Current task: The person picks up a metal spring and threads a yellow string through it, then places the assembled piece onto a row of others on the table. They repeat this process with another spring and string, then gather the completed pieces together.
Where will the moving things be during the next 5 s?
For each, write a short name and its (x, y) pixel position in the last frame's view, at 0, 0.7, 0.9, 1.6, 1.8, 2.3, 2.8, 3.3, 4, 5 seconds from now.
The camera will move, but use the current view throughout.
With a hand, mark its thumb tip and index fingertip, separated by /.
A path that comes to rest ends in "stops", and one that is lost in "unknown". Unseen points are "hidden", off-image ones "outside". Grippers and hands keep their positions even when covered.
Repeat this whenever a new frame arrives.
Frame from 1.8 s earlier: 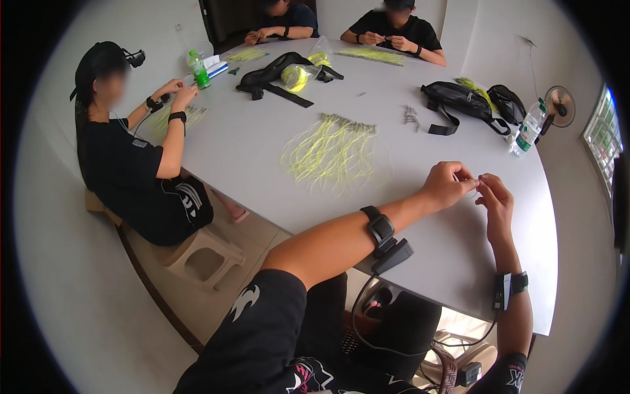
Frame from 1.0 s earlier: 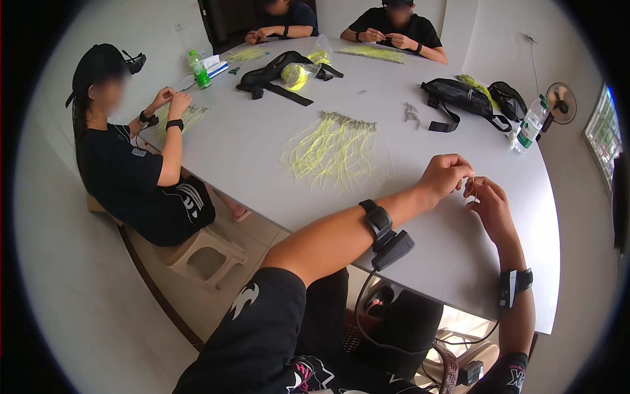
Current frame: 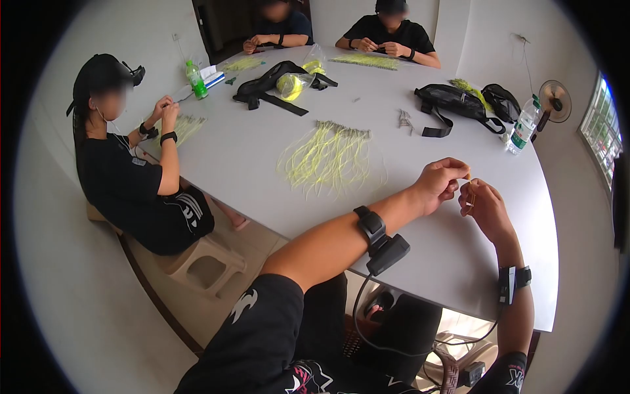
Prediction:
thin yellow rubber band: (470, 193) (467, 187) (465, 186) (462, 175) (457, 179) (468, 179) (463, 179) (463, 184) hidden (464, 182)
right hand: (476, 182)/(468, 191) (472, 186)/(467, 195) (470, 187)/(465, 196) (471, 183)/(466, 195) (469, 186)/(465, 197) (475, 179)/(469, 190) (504, 168)/(520, 134) (575, 261)/(611, 217) unknown

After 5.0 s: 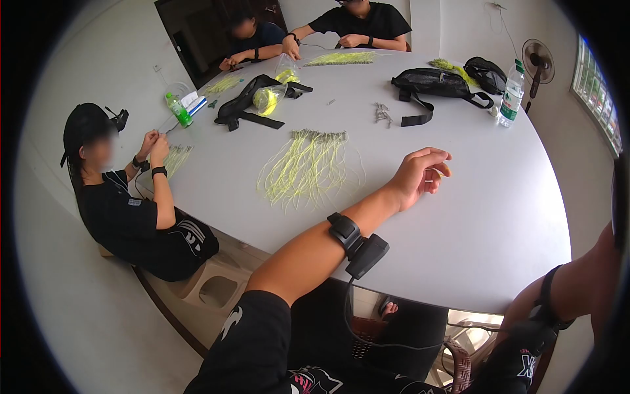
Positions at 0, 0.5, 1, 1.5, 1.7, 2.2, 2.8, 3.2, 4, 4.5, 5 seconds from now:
left hand: (444, 153)/(448, 159) (447, 165)/(451, 158) (443, 163)/(446, 154) (448, 166)/(450, 158) (448, 167)/(451, 159) (448, 166)/(450, 159) (446, 162)/(447, 157) (444, 162)/(445, 155) (449, 167)/(443, 155) stops

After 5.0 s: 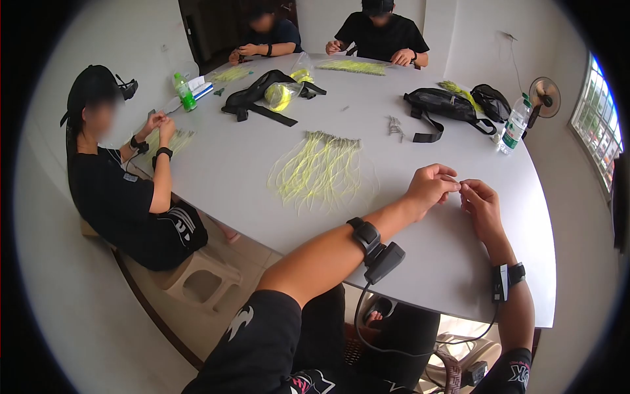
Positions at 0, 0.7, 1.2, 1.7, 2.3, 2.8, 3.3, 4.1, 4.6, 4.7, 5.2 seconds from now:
left hand: (459, 185)/(455, 175) (457, 182)/(459, 173) (458, 179)/(464, 186) (473, 190)/(478, 216) (450, 155)/(460, 180) (455, 152)/(472, 198) (465, 169)/(465, 223) (447, 152)/(457, 179) (457, 174)/(456, 177) (456, 180)/(454, 175) (460, 181)/(450, 171)
right hand: (465, 186)/(459, 186) (462, 184)/(459, 187) (468, 180)/(465, 184) (461, 190)/(456, 190) (471, 179)/(467, 181) (468, 185)/(463, 185) (453, 199)/(451, 195) (472, 178)/(469, 181) stops

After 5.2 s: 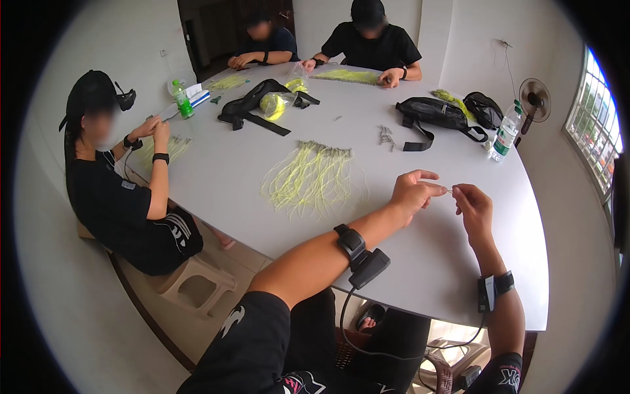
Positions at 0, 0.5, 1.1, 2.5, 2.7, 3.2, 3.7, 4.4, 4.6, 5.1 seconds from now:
left hand: (446, 189)/(437, 179) (445, 190)/(435, 180) (444, 189)/(439, 182) (448, 191)/(446, 194) (449, 193)/(446, 194) (442, 186)/(444, 191) stops

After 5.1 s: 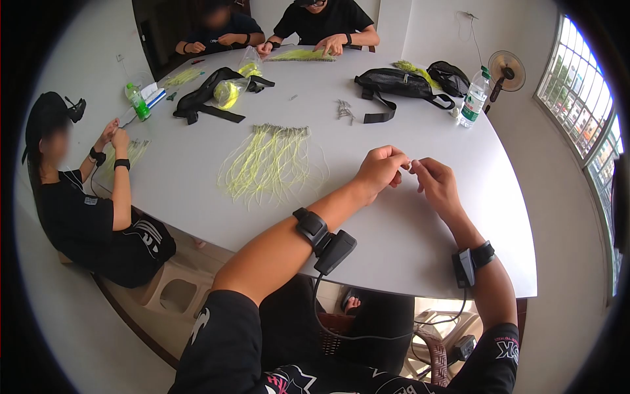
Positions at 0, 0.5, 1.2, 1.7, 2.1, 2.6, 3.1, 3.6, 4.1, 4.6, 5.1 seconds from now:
thin yellow rubber band: (409, 164) (415, 162) (415, 158) (414, 159) (415, 162) (415, 166) (399, 167) (348, 146) (371, 184) (370, 186) (370, 178)
left hand: (407, 157)/(408, 163) (413, 160)/(410, 164) (412, 156)/(410, 168) (412, 157)/(409, 164) (411, 160)/(411, 161) (410, 161)/(413, 164) (391, 170)/(393, 178) (339, 140)/(340, 148) (365, 178)/(362, 185) (365, 179)/(362, 187) (362, 171)/(360, 178)
right hand: (414, 163)/(410, 171) (419, 158)/(418, 166) (421, 159)/(419, 160) (421, 160)/(419, 159) (420, 161)/(418, 163) (418, 168)/(413, 158) (379, 134)/(372, 131) (311, 132)/(306, 120) (312, 135)/(308, 128) (311, 135)/(304, 124) (301, 133)/(297, 120)

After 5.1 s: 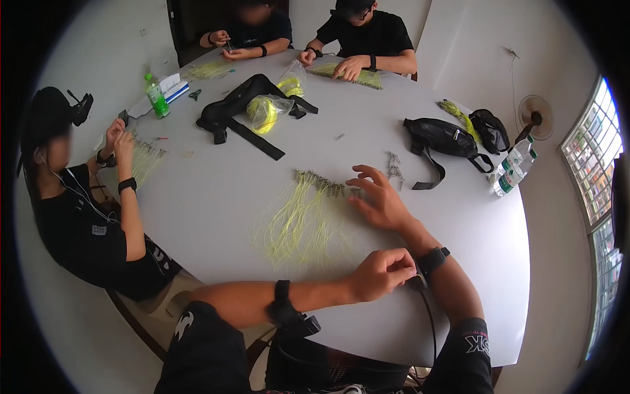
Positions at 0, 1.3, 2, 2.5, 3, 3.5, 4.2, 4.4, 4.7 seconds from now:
right hand: (354, 201)/(351, 184) (349, 205)/(338, 186) (343, 207)/(335, 188) (337, 205)/(330, 185) (339, 204)/(334, 188) (339, 203)/(335, 185) (330, 200)/(323, 180) stops

